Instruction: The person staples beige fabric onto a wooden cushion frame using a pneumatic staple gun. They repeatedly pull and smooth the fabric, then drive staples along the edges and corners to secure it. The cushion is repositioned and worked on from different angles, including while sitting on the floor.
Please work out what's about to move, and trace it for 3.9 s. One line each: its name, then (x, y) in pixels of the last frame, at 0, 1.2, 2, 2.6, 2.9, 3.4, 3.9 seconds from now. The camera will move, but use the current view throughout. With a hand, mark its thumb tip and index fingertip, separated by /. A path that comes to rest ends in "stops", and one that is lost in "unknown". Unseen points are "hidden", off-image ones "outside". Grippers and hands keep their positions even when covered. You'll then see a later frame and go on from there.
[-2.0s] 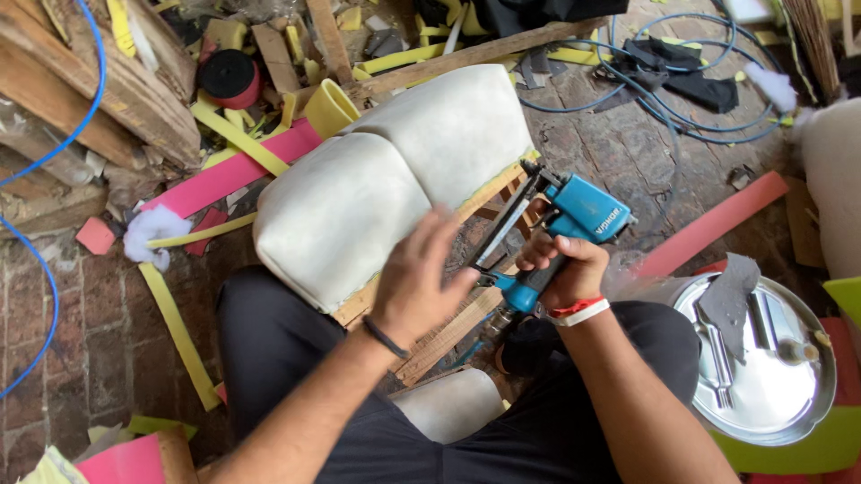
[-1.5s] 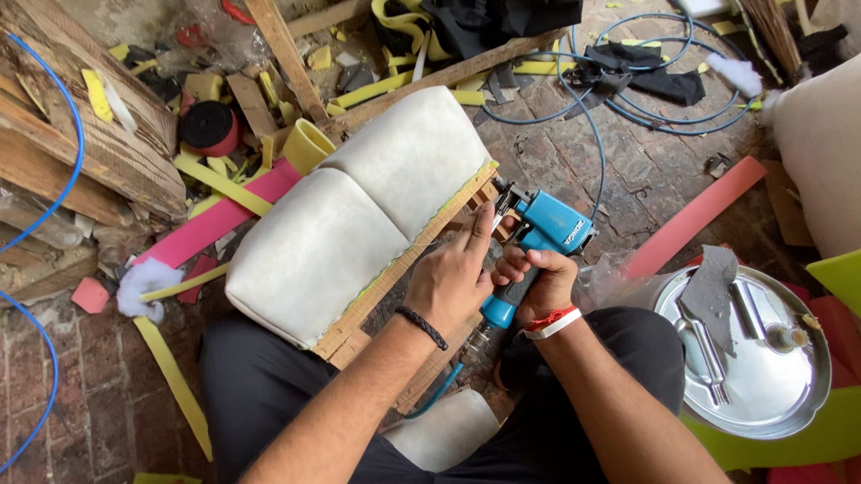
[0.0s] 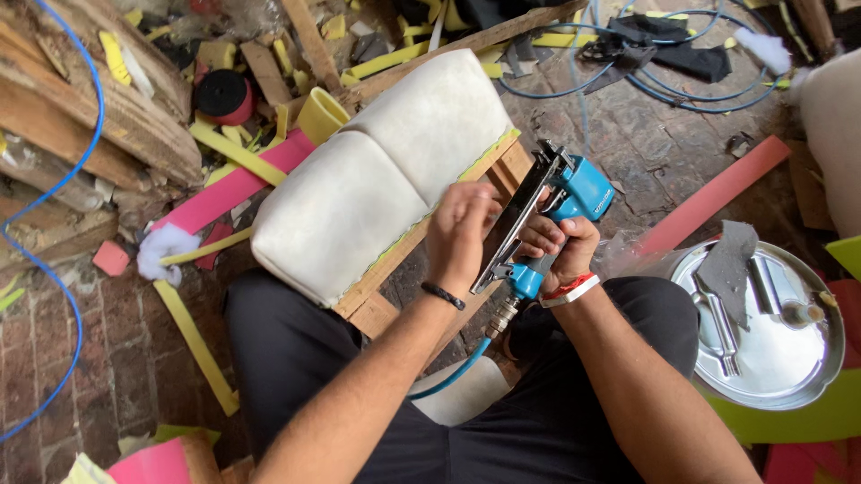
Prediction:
blue pneumatic staple gun: (554, 218) (558, 211) (553, 208) (601, 189) (772, 265) (767, 311) (741, 308)
left hand: (483, 192)/(487, 192) (473, 247)/(471, 238) (477, 262)/(473, 249) (474, 263)/(477, 251) (477, 277)/(480, 264) (479, 284)/(482, 271) (476, 266)/(479, 254)
right hand: (566, 220)/(542, 197) (560, 216)/(545, 182) (551, 220)/(530, 185) (606, 219)/(573, 180) (757, 281)/(749, 246) (734, 335)/(762, 294) (718, 304)/(736, 291)

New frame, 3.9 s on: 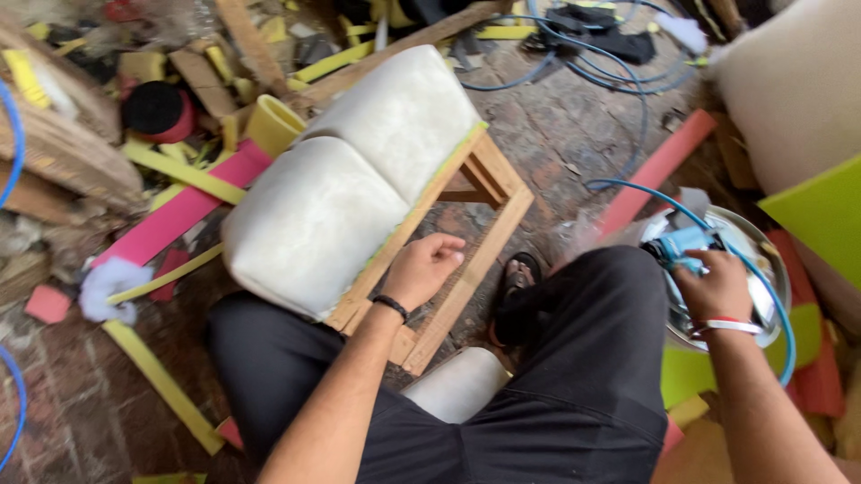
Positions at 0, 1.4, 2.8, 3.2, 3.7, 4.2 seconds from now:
beige cushion on wooden frame: (373, 199) (374, 154) (365, 172) (388, 202) (395, 211) (387, 209)
left hand: (458, 255)/(458, 243) (220, 235)/(249, 218) (232, 169)/(243, 159) (396, 146)/(366, 119) (498, 192)/(500, 92) (498, 191)/(492, 87)
right hand: (673, 262)/(686, 248) (498, 61)/(479, 83) (376, 186)/(377, 200) (438, 206)/(436, 220) (490, 183)/(485, 195) (658, 215)/(669, 214)

